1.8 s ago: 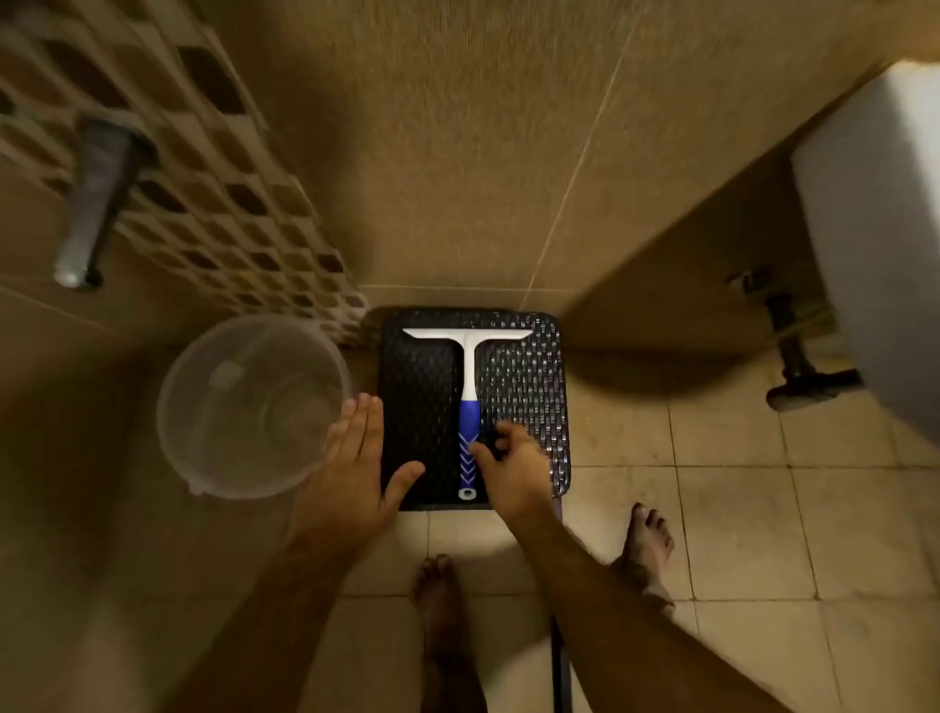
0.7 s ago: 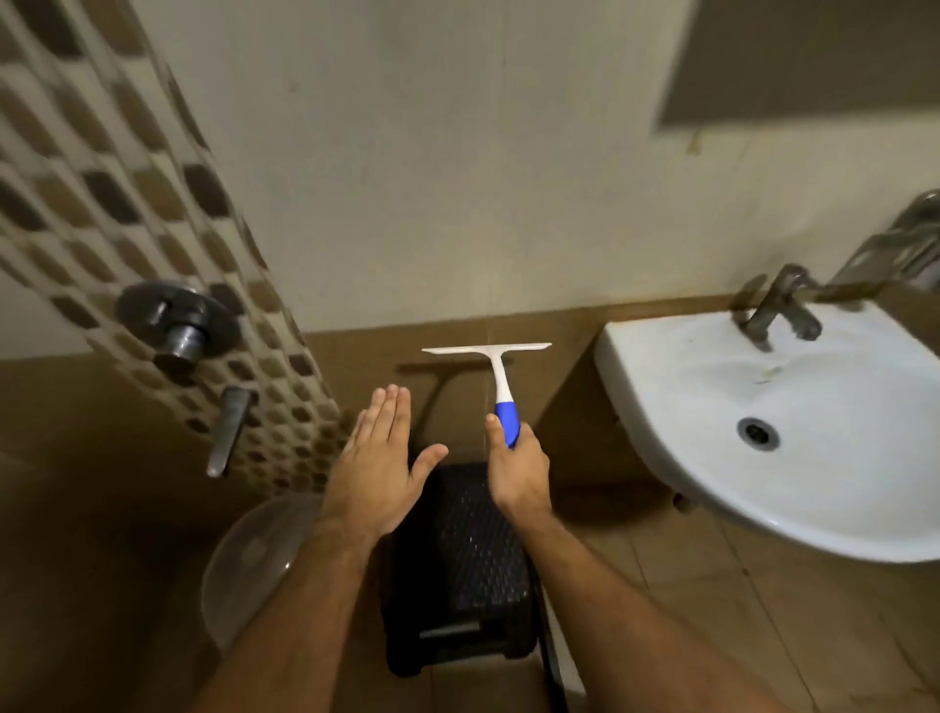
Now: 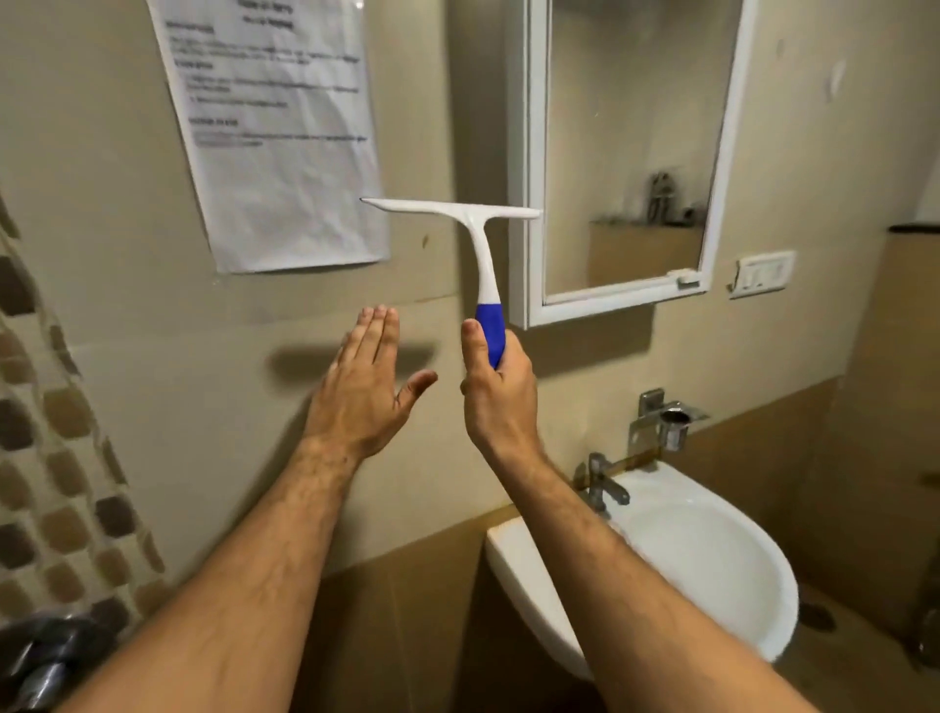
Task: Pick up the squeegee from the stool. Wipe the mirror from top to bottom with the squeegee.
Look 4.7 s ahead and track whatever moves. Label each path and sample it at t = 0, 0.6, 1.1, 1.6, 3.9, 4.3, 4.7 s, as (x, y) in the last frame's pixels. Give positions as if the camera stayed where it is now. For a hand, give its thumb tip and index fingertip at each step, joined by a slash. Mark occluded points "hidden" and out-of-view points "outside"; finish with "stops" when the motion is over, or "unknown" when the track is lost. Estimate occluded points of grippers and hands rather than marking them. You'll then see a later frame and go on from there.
white squeegee with blue handle: (488, 288) (599, 129) (628, 32) (626, 53) (621, 63) (622, 104) (626, 129)
left hand: (431, 372)/(388, 313) (524, 156)/(492, 91) (557, 16)/outside (533, 22)/outside (516, 66)/(488, 13) (518, 75)/(494, 18) (522, 81)/(495, 28)
right hand: (473, 321)/(468, 354) (598, 146)/(577, 180) (627, 45)/(615, 65) (625, 65)/(618, 86) (623, 71)/(606, 105) (625, 109)/(601, 147) (626, 140)/(608, 172)

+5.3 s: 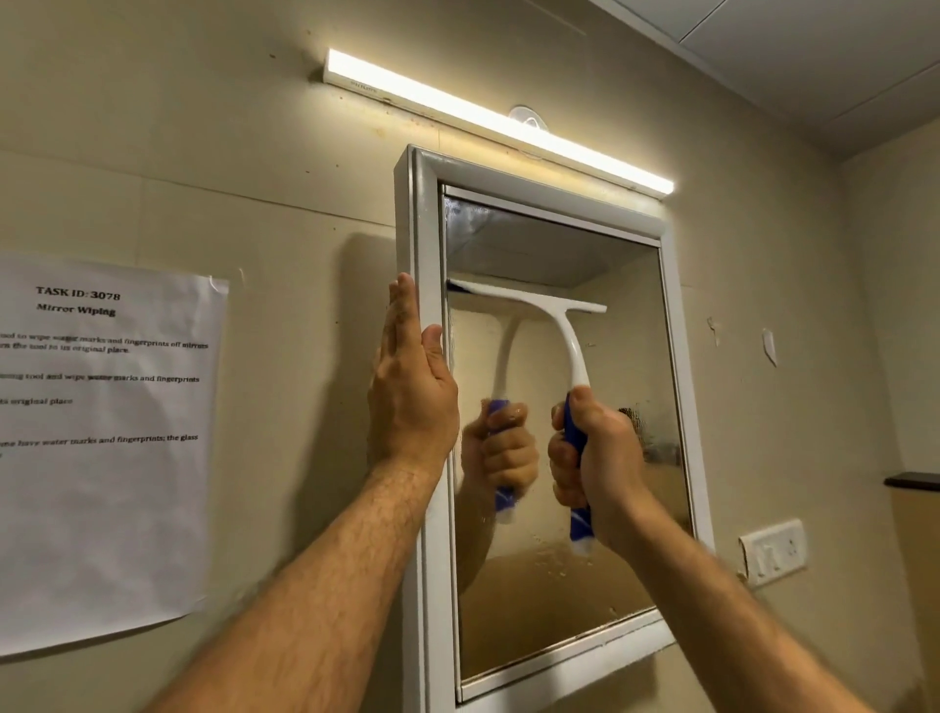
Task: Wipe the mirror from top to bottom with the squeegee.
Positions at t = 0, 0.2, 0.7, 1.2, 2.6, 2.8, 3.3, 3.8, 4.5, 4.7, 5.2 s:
white squeegee with blue handle: (577, 365) (578, 311) (574, 286) (577, 295) (567, 311) (579, 390) (580, 410) (591, 395) (596, 412) (590, 292) (590, 319)
left hand: (438, 325)/(401, 269) (438, 326)/(401, 271) (435, 331)/(399, 275) (438, 329)/(400, 278) (438, 341)/(400, 285) (435, 341)/(401, 286) (432, 338)/(403, 285) (426, 345)/(398, 295) (424, 344)/(388, 311) stops
right hand: (578, 382)/(554, 423) (581, 334)/(559, 369) (574, 306)/(557, 342) (578, 318)/(561, 355) (565, 333)/(548, 370) (576, 410)/(561, 456) (576, 429)/(556, 478) (601, 410)/(564, 455) (592, 427)/(580, 458) (586, 301)/(573, 344) (585, 332)/(572, 375)

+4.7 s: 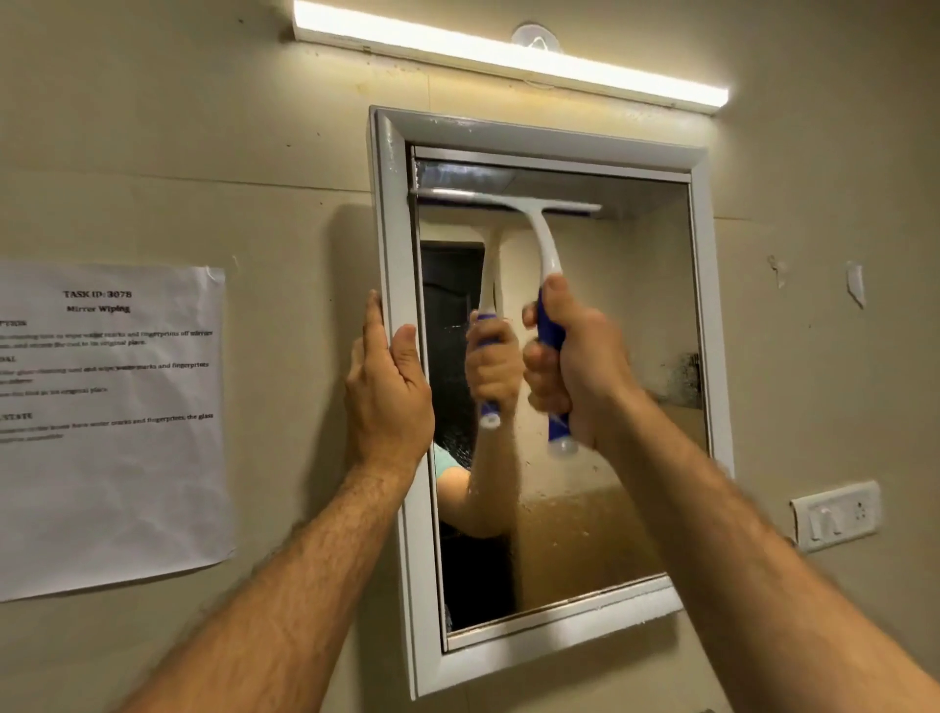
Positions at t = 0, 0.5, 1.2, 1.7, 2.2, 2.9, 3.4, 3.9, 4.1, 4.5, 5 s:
white squeegee with blue handle: (551, 265) (551, 296) (569, 360) (565, 366) (562, 365) (544, 301) (542, 330) (542, 359) (549, 367) (553, 443) (557, 449)
left hand: (399, 327)/(364, 291) (400, 329)/(365, 293) (395, 331)/(364, 295) (395, 333)/(364, 297) (393, 336)/(364, 299) (397, 337)/(365, 300) (397, 338)/(366, 300) (395, 340)/(367, 305) (396, 338)/(368, 302) (397, 342)/(369, 308) (405, 404)/(370, 363)
right hand: (553, 273)/(529, 325) (551, 308)/(527, 360) (566, 373)/(548, 419) (564, 383)/(541, 425) (565, 380)/(551, 434) (547, 314)/(524, 365) (539, 344)/(528, 398) (543, 371)/(515, 414) (549, 378)/(525, 423) (556, 458)/(524, 496) (562, 471)/(540, 524)

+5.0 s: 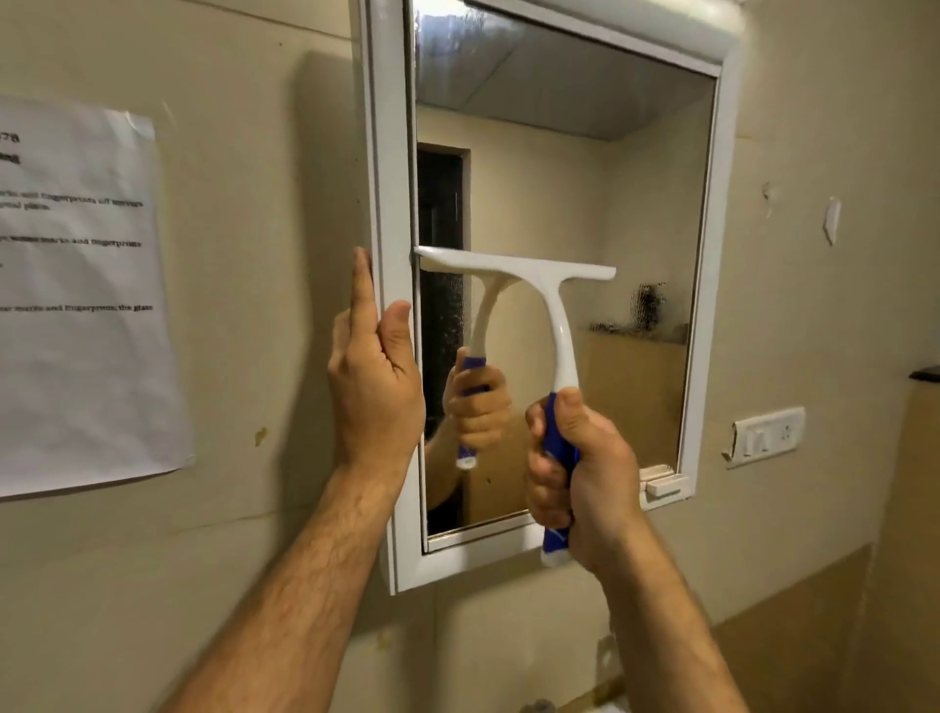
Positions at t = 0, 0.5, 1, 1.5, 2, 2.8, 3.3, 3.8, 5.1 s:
white squeegee with blue handle: (564, 360) (562, 436) (567, 442) (567, 442) (571, 428) (576, 531) (573, 536) (568, 525) (577, 506)
left hand: (393, 305)/(351, 254) (393, 368)/(351, 321) (395, 374)/(355, 324) (391, 374)/(354, 326) (389, 373)/(350, 327) (385, 376)/(350, 329) (380, 392)/(348, 344) (385, 437)/(359, 388) (384, 350)/(359, 301)
right hand: (569, 382)/(539, 435) (565, 454)/(540, 512) (571, 470)/(540, 520) (569, 468)/(540, 521) (572, 448)/(550, 508) (578, 555)/(564, 627) (577, 565)/(562, 630) (569, 552)/(552, 615) (574, 529)/(561, 588)

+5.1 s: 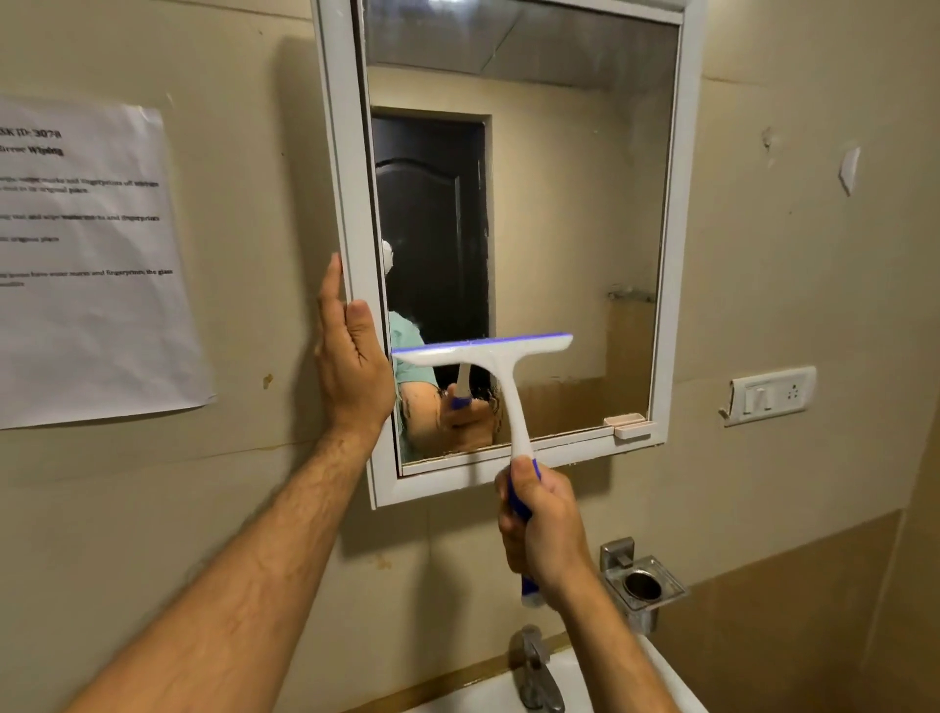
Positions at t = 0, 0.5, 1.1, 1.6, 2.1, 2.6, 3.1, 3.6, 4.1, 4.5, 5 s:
white squeegee with blue handle: (519, 431) (519, 447) (509, 452) (514, 460) (510, 463) (516, 497) (516, 507) (517, 511) (516, 538) (515, 515) (529, 266)
left hand: (350, 298)/(329, 258) (350, 299)/(331, 259) (352, 301)/(329, 261) (354, 301)/(327, 261) (354, 301)/(327, 261) (355, 302)/(329, 262) (351, 301)/(324, 261) (354, 316)/(331, 276) (358, 341)/(337, 300) (358, 343)/(338, 300) (334, 232)/(308, 188)
right hand: (514, 450)/(500, 497) (518, 470)/(507, 516) (512, 470)/(492, 531) (518, 482)/(500, 542) (515, 479)/(491, 543) (525, 517)/(504, 582) (521, 526)/(504, 591) (521, 529)/(503, 594) (516, 550)/(508, 619) (515, 530)/(509, 596) (535, 299)/(502, 329)

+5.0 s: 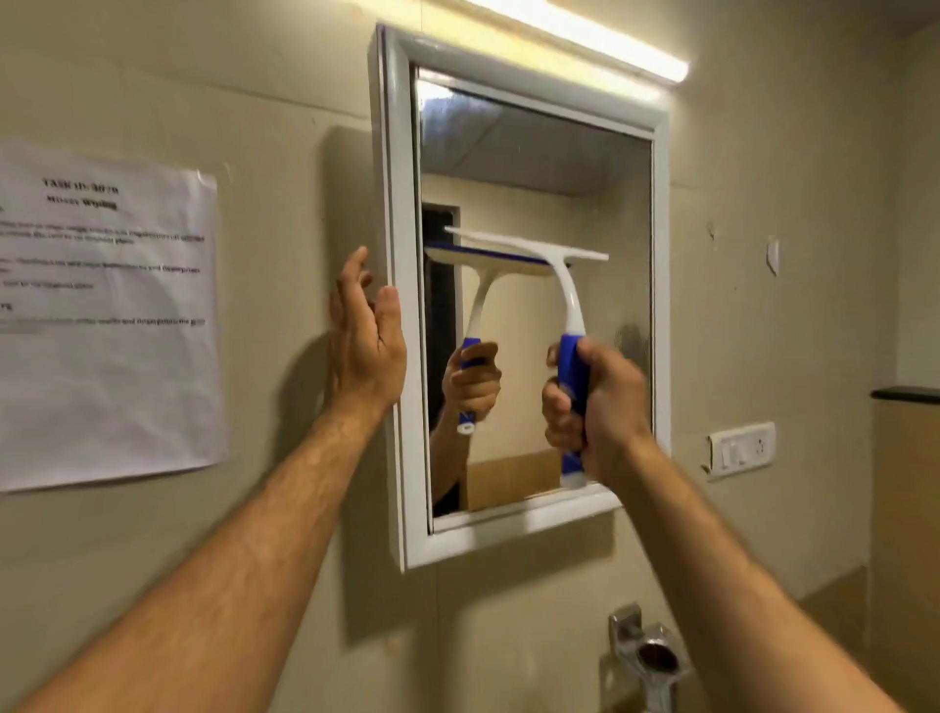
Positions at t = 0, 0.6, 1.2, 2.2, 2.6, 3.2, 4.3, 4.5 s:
white squeegee with blue handle: (573, 315) (566, 305) (581, 320) (632, 373) (620, 350) (604, 378) (602, 395) (612, 476)
left hand: (389, 285)/(363, 247) (399, 176)/(372, 134) (399, 177)/(366, 131) (403, 194)/(365, 146) (405, 210)/(365, 162) (409, 242)/(376, 192) (403, 264)/(373, 219) (403, 282)/(371, 240)
right hand: (577, 344)/(549, 371) (573, 327)/(549, 359) (584, 346)/(556, 373) (637, 381)/(617, 429) (628, 364)/(605, 406) (609, 396)/(584, 429) (619, 414)/(584, 460) (628, 497)/(601, 555)

